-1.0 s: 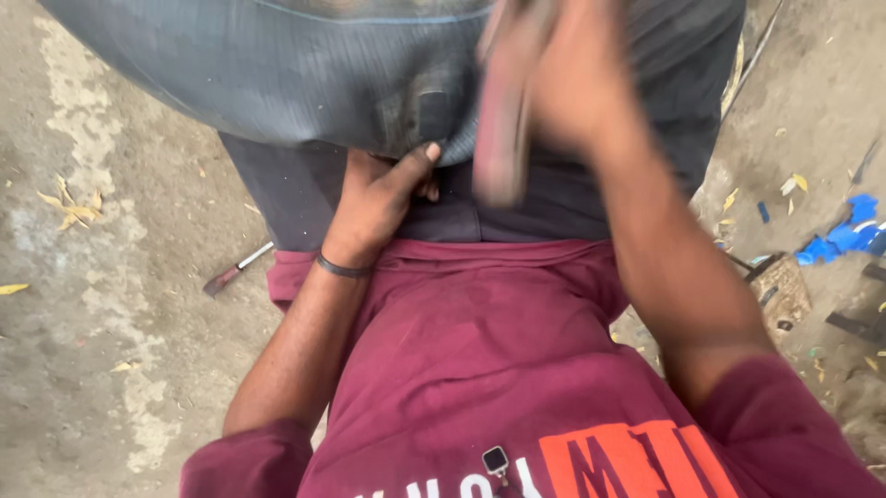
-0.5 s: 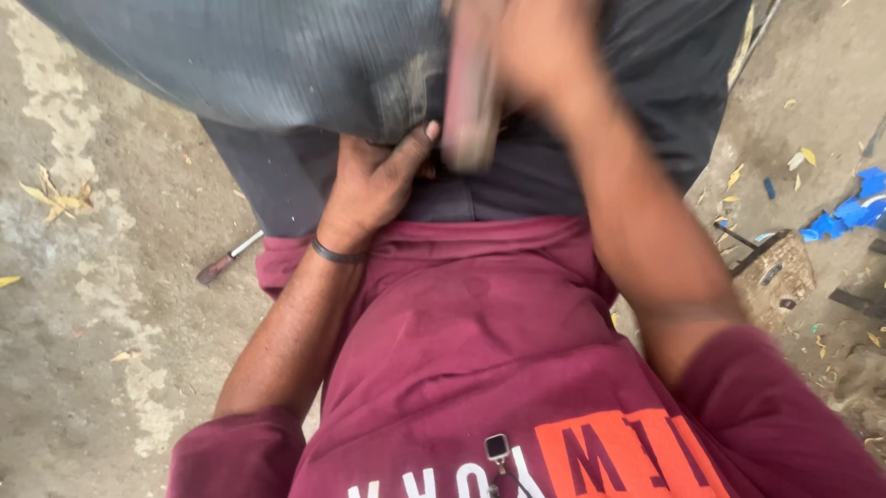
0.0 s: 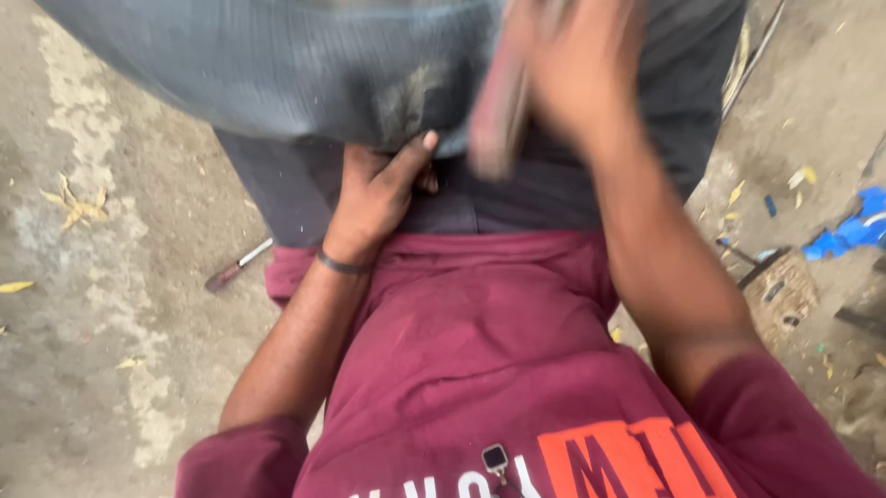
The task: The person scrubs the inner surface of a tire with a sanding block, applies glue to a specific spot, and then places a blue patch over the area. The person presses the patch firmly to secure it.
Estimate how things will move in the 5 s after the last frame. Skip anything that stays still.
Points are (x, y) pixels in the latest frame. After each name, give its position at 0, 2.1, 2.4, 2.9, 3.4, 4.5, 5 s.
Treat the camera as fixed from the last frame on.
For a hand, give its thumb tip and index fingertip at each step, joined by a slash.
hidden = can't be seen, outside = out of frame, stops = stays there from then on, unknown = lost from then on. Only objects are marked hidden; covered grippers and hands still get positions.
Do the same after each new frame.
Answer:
reddish wooden sanding block: (507, 86) (497, 93) (488, 91) (459, 81) hidden (497, 132) (472, 98)
left hand: (434, 135)/(431, 128) (421, 125)/(419, 138) (420, 126)/(422, 144) (425, 130)/(427, 136) (431, 125)/(430, 130) (436, 134)/(440, 132) (434, 130)/(441, 138)
right hand: (505, 11)/outside (477, 5)/outside (483, 41)/(498, 18) (465, 37)/(468, 16) unknown

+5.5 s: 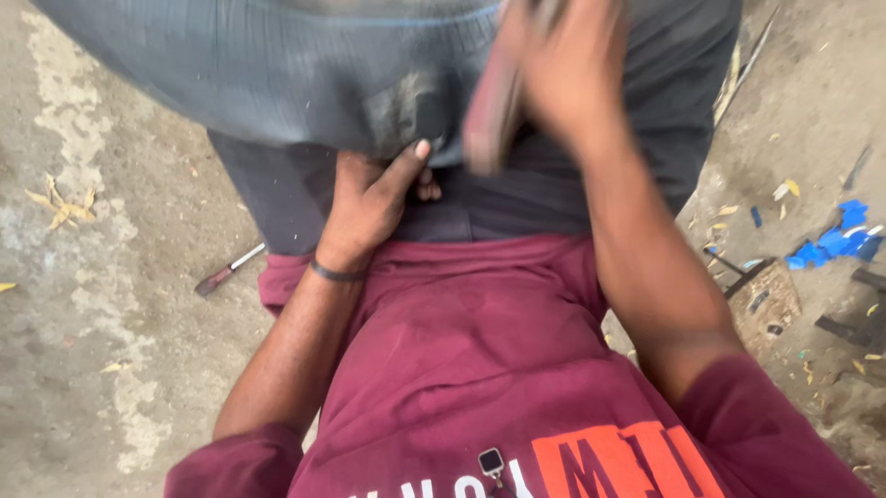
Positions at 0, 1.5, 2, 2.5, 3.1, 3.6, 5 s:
reddish wooden sanding block: (498, 83) (491, 59) (463, 185) (462, 143) (460, 89) (501, 37) (479, 44)
left hand: (424, 141)/(427, 141) (432, 146)/(433, 143) (429, 149)/(430, 160) (433, 148)/(432, 157) (429, 152)/(432, 156) (430, 146)/(423, 141) (431, 137)/(429, 126)
right hand: (507, 22)/(537, 1) (484, 4)/outside (464, 31)/(475, 11) unknown

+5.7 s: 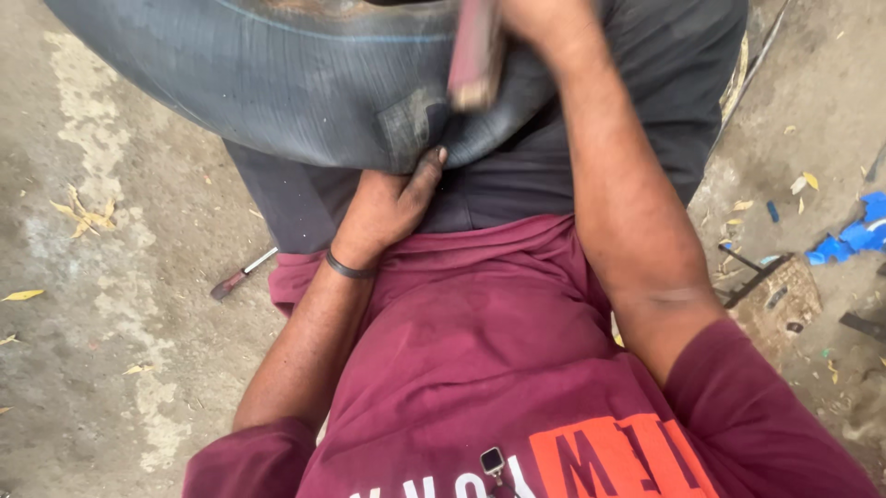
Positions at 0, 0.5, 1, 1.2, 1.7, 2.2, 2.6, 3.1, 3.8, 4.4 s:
reddish wooden sanding block: (475, 50) (478, 146) (458, 116) (483, 157) (466, 136) (493, 103) (491, 163) (487, 140) (492, 125) (462, 209)
left hand: (437, 156)/(436, 123) (434, 166)/(437, 137) (434, 159)/(438, 128) (437, 164)/(438, 131) (442, 161)/(441, 149) (441, 159)/(446, 144) (451, 159)/(458, 143) (453, 156)/(463, 137) (455, 156)/(464, 141) (442, 154)/(450, 139)
right hand: (454, 48)/(454, 8) (454, 92)/(461, 54) (439, 99)/(451, 63) (462, 74)/(476, 42) (449, 103)/(457, 78) (477, 68)/(494, 56) (481, 77)/(504, 61) (495, 65)/(504, 64) (502, 65)/(529, 42) (478, 65)/(496, 51)

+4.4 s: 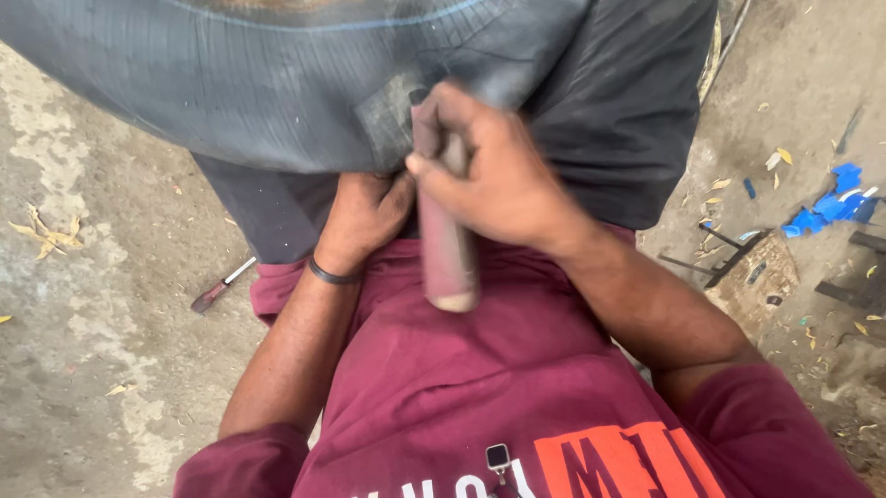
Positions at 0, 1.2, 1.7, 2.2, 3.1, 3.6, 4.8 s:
reddish wooden sanding block: (444, 214) (458, 96) (450, 115) (481, 71) (442, 104) (470, 61) (445, 183)
left hand: (420, 157)/(428, 141) (415, 154)/(424, 147) (406, 145)/(408, 135) (407, 141)/(412, 139) (401, 151)/(411, 143) (398, 152)/(406, 130) (406, 146)/(414, 137)
right hand: (452, 64)/(470, 48) (465, 34)/(485, 34) (447, 42)/(469, 33) outside (445, 24)/(476, 2) outside (443, 84)/(460, 44)

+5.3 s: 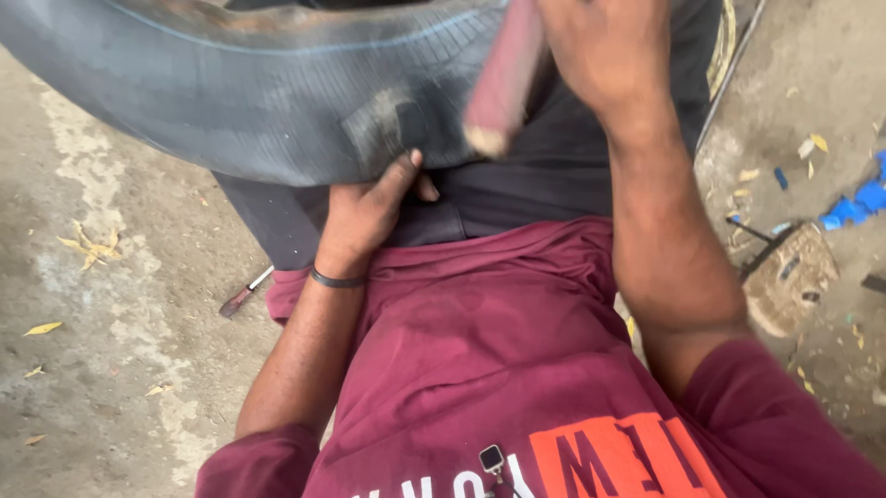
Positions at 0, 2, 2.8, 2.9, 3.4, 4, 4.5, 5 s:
grey rubber inner tube: (263, 111) (291, 48) (320, 30) (346, 53) (308, 54) stops
red and yellow glue tube: hidden (571, 107) (651, 64) (697, 72) (681, 56) (552, 133) (510, 114) outside
left hand: (410, 156)/(415, 148) (281, 122)/(297, 133) (302, 115)/(323, 117) (342, 135)/(352, 131) (524, 161)/(527, 136) (548, 161)/(538, 169) (509, 121)/(509, 156) (452, 104)/(477, 144)
right hand: (501, 29)/(522, 15) (588, 44)/(596, 39) (637, 78)/(662, 66) (673, 73)/(704, 62) (706, 32)/(755, 11) (634, 71)/(636, 105) (661, 53)/(655, 10) outside

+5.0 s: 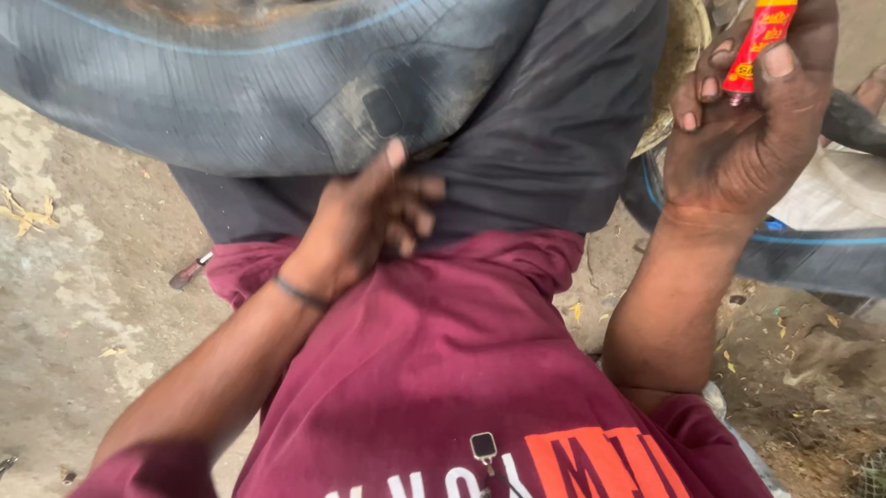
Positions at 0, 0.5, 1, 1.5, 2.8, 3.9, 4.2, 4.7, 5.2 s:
red and yellow glue tube: (764, 35) (678, 67) (471, 73) (467, 72) (407, 174) (662, 123) hidden hidden hidden
left hand: (394, 145)/(422, 174) (328, 109)/(383, 81) (334, 111)/(398, 80) (341, 115)/(411, 89) (395, 139)/(429, 146) (389, 140)/(395, 115) (389, 143)/(396, 111) (387, 146)/(388, 102) (383, 161)/(391, 100)
right hand: (771, 49)/(763, 30) (640, 114)/(643, 48) (441, 89)/(455, 69) (442, 90)/(452, 71) (486, 149)/(471, 139) (723, 122)/(745, 120) (641, 98)/(685, 78) (385, 199)/(435, 91) (368, 200)/(396, 102)

